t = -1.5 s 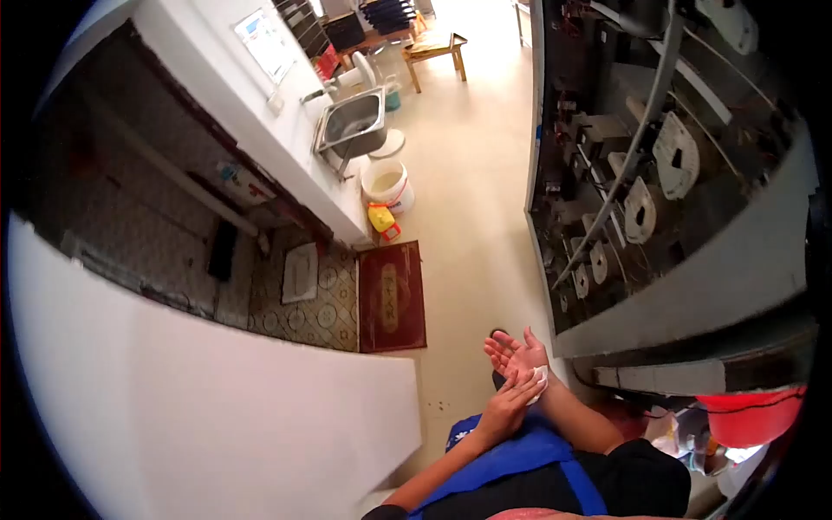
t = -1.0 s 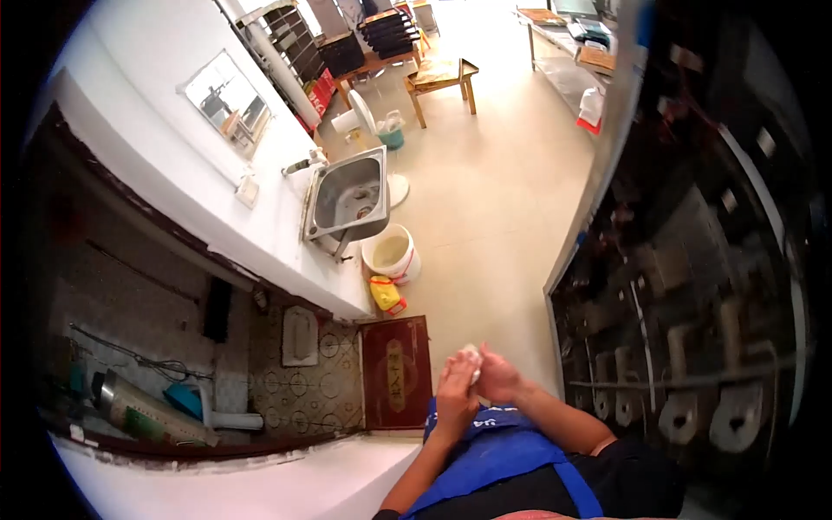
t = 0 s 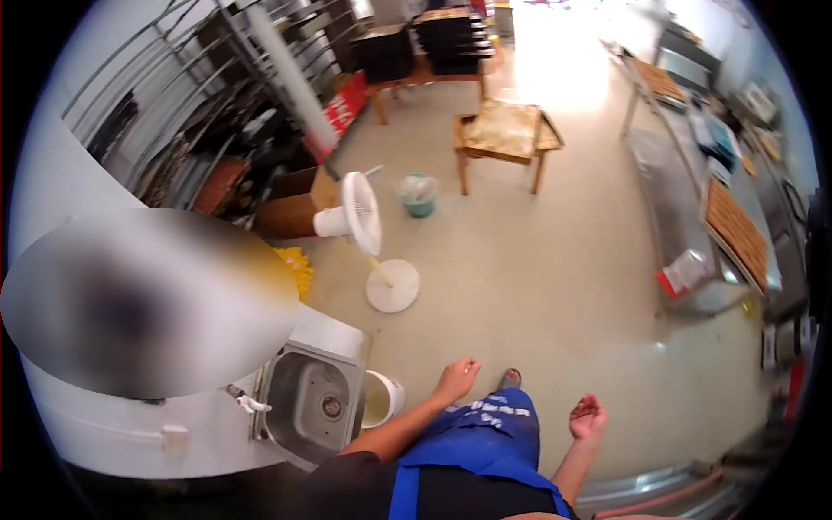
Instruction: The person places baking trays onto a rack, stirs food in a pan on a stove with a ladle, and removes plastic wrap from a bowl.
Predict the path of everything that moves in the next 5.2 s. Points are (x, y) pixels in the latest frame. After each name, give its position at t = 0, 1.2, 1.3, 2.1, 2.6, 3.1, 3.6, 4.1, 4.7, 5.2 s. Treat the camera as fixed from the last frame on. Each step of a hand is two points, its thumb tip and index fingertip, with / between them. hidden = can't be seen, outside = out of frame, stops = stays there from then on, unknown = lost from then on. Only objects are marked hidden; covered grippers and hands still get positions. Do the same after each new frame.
stained golden baking tray: (503, 130) (506, 112) (506, 118) (505, 124) (506, 129) (504, 131) (505, 123) (481, 90) (404, 74) (384, 58)
dark-rimmed stained baking tray: (543, 134) (543, 134) (543, 134) (543, 134) (505, 131) (503, 135) (505, 128) (480, 88) (403, 71) (383, 52)
left hand: (479, 363)/(475, 362) (494, 160)/(494, 164) (505, 159)/(504, 163) (492, 157)/(490, 160) (463, 140)/(462, 144) (463, 144)/(464, 149) (466, 140)/(467, 145) (440, 116)/(442, 123) (367, 107)/(370, 115) (341, 84)/(345, 91)
right hand: (598, 399)/(594, 395) (530, 110)/(531, 113) (526, 108)/(529, 110) (526, 93)/(533, 104) (552, 121)/(556, 133) (557, 125)/(554, 136) (553, 117)/(548, 124) (528, 72)/(522, 86) (455, 50)/(451, 62) (430, 38)/(430, 49)

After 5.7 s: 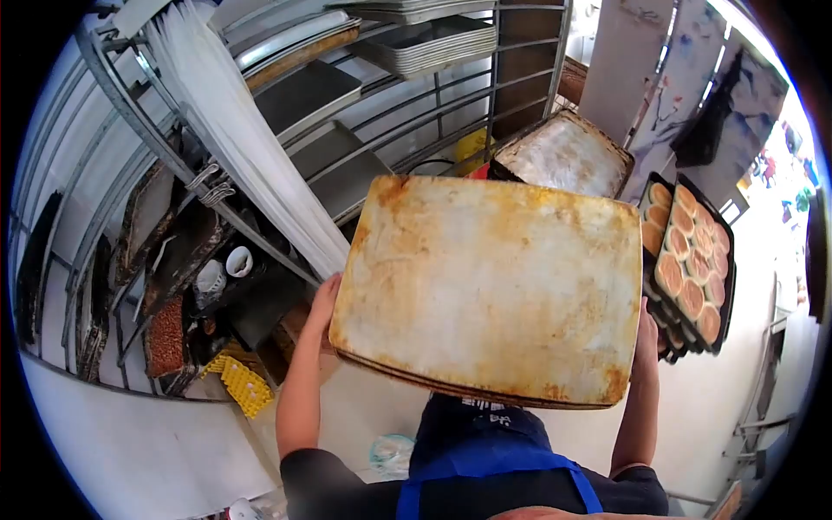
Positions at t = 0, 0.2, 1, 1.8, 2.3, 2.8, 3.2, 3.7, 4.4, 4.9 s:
crumpled white tissue: hidden hidden hidden hidden hidden hidden (455, 151) (633, 312) (722, 404) (769, 397)
stained golden baking tray: (494, 286) (499, 227) (427, 132) (428, 124) (424, 124) (416, 115) (429, 109) stops
dark-rimmed stained baking tray: (494, 294) (499, 232) (426, 132) (428, 122) (427, 123) (421, 111) (444, 90) hidden hidden hidden
left hand: (341, 277)/(349, 279) (361, 214)/(370, 218) (323, 143)/(329, 149) (329, 126)/(332, 134) (355, 120)/(358, 128) (359, 130)/(369, 139) (457, 133)/(456, 151) (637, 297)/(633, 319) (719, 407)/(715, 408) (769, 392)/(768, 391)
right hand: (645, 297)/(620, 311) (640, 230)/(617, 245) (512, 100)/(504, 114) (479, 99)/(473, 114) (459, 108)/(452, 121) (441, 119)/(437, 130) (478, 122)/(477, 121) (638, 308)/(650, 303) (728, 407)/(727, 410) (774, 396)/(772, 396)

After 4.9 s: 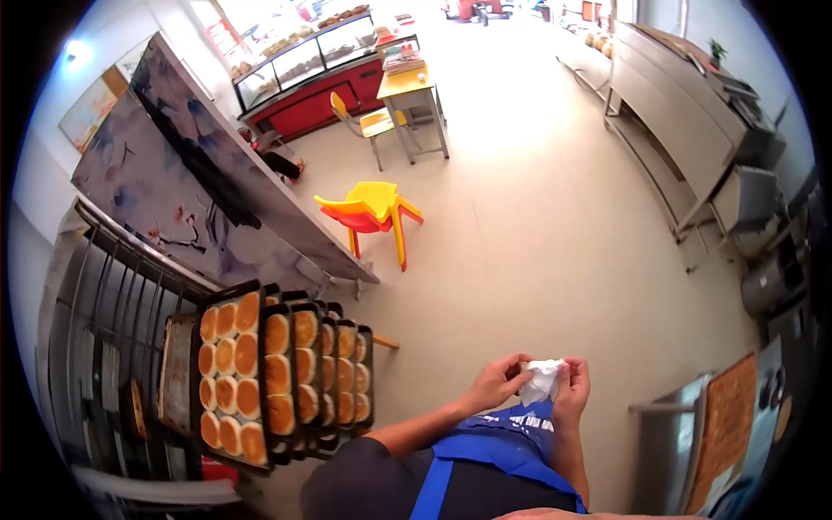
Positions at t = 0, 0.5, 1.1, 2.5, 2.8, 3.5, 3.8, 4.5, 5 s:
crumpled white tissue: (542, 380) (590, 184) (572, 79) (515, 11) (497, 3) outside outside outside (424, 1)
left hand: (530, 374)/(533, 365) (580, 191)/(578, 188) (569, 78)/(569, 78) (510, 10)/(510, 12) (489, 6)/(489, 8) (465, 2)/(470, 3) outside outside outside
right hand: (561, 364)/(560, 359) (595, 181)/(592, 179) (576, 76)/(571, 77) (517, 9)/(517, 11) (501, 1)/(501, 2) outside outside outside (423, 1)/(422, 3)

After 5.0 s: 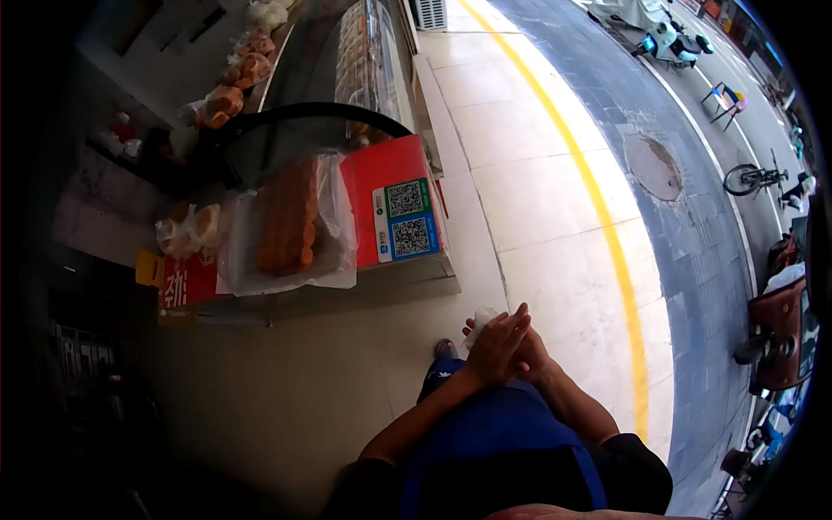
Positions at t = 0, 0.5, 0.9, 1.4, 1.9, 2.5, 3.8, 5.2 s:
crumpled white tissue: (482, 324) (529, 261) (551, 305) (518, 327) (515, 340) (419, 366) (183, 420) (124, 384)
left hand: (531, 367)/(528, 316) (560, 306)/(547, 275) (553, 287)/(543, 285) (507, 279)/(511, 301) (486, 313)/(514, 315) (386, 363)/(419, 363) (169, 448)/(168, 424) (124, 384)/(124, 384)
right hand: (535, 307)/(488, 310) (552, 248)/(512, 256) (561, 267)/(530, 295) (528, 306)/(494, 323) (503, 339)/(491, 345) (416, 398)/(396, 388) (181, 417)/(186, 426) (123, 386)/(124, 388)

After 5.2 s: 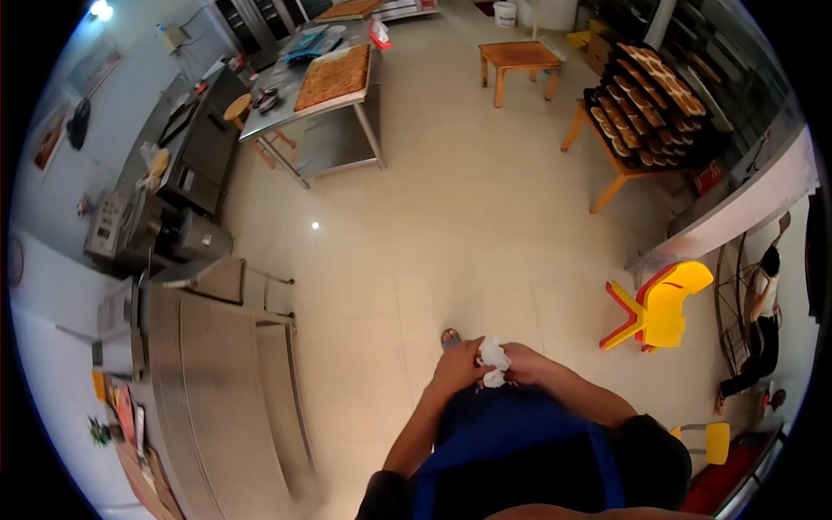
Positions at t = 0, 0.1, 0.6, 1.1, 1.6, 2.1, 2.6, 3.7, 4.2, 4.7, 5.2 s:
crumpled white tissue: (493, 361) (489, 314) (489, 131) (458, 52) (459, 24) outside outside outside stops
left hand: (495, 367)/(485, 338) (487, 317)/(478, 292) (444, 149)/(439, 145) (411, 66)/(406, 65) (416, 21)/(413, 20) (425, 0)/(424, 1) outside outside/(372, 1) stops
right hand: (485, 357)/(477, 358) (482, 306)/(474, 305) (488, 126)/(481, 125) (459, 48)/(453, 50) (459, 23)/(454, 24) outside outside outside stops

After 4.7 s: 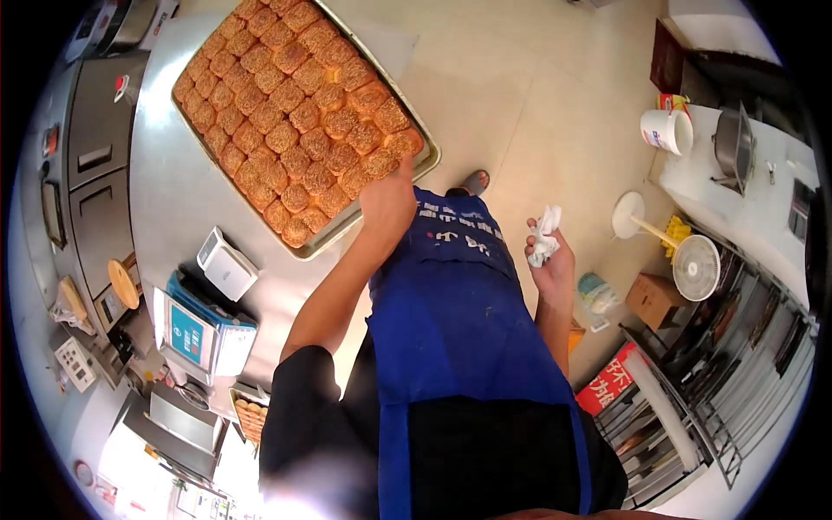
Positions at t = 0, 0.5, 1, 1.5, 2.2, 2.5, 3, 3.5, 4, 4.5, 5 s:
crumpled white tissue: (545, 235) (547, 237) (547, 239) (544, 239) (544, 239) (546, 239) (596, 221) (663, 163) (725, 126) (755, 94) hidden
left hand: (401, 185)/(404, 155) (398, 163)/(394, 137) (384, 149)/(379, 122) (369, 136)/(363, 109) (375, 128)/(369, 93) (429, 131)/(424, 101) (584, 225)/(587, 210) (657, 172)/(654, 169) (726, 128)/(722, 124) (762, 96)/(763, 90) unknown
right hand: (550, 229)/(541, 217) (551, 230)/(543, 217) (552, 232)/(544, 220) (552, 230)/(542, 221) (548, 234)/(541, 220) (552, 232)/(543, 220) (602, 216)/(591, 202) (667, 161)/(658, 151) (726, 127)/(723, 122) (749, 91)/(745, 85) unknown

